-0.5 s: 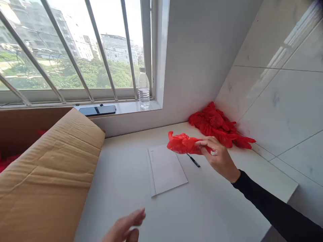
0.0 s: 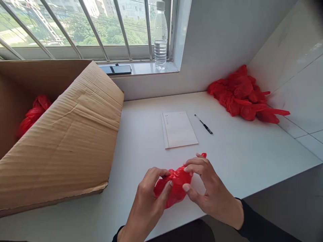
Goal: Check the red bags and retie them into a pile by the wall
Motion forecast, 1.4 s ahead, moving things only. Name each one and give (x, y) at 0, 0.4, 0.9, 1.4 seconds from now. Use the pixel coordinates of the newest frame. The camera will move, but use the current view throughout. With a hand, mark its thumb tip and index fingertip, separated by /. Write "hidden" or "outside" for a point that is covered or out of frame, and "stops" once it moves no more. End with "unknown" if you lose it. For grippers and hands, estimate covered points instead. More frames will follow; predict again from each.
left hand: (171, 181)/(172, 179) (157, 184)/(157, 188) (150, 181)/(151, 184) (161, 182)/(168, 177)
right hand: (188, 182)/(184, 173) (198, 176)/(196, 176) (192, 178)/(196, 182) (189, 179)/(189, 179)

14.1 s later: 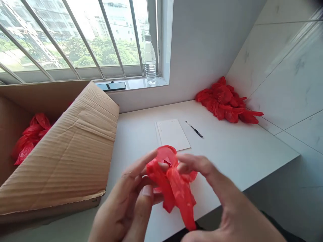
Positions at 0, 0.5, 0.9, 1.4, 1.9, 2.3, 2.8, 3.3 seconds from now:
red plastic bag: (173, 180) (175, 180) (164, 178) (153, 187) (152, 191) (153, 188) (162, 185) (157, 178)
right hand: (184, 208)/(185, 161) (184, 180)/(182, 173) unknown

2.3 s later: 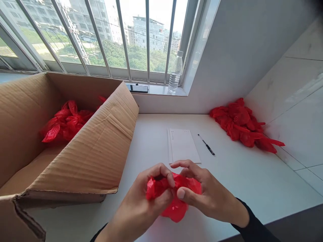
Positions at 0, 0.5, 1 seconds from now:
red plastic bag: (174, 195) (181, 194) (170, 185)
left hand: (176, 185)/(172, 187) (162, 184)/(168, 161) (171, 203)/(177, 179)
right hand: (179, 191)/(173, 168) (186, 169)/(182, 177) (192, 196)/(186, 175)

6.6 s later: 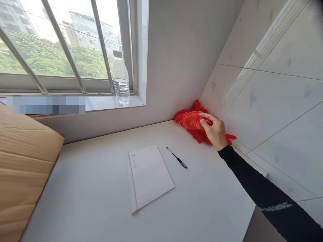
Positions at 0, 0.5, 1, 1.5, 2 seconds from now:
red plastic bag: (192, 120) outside outside outside outside
right hand: (203, 119)/(200, 115) outside outside outside outside

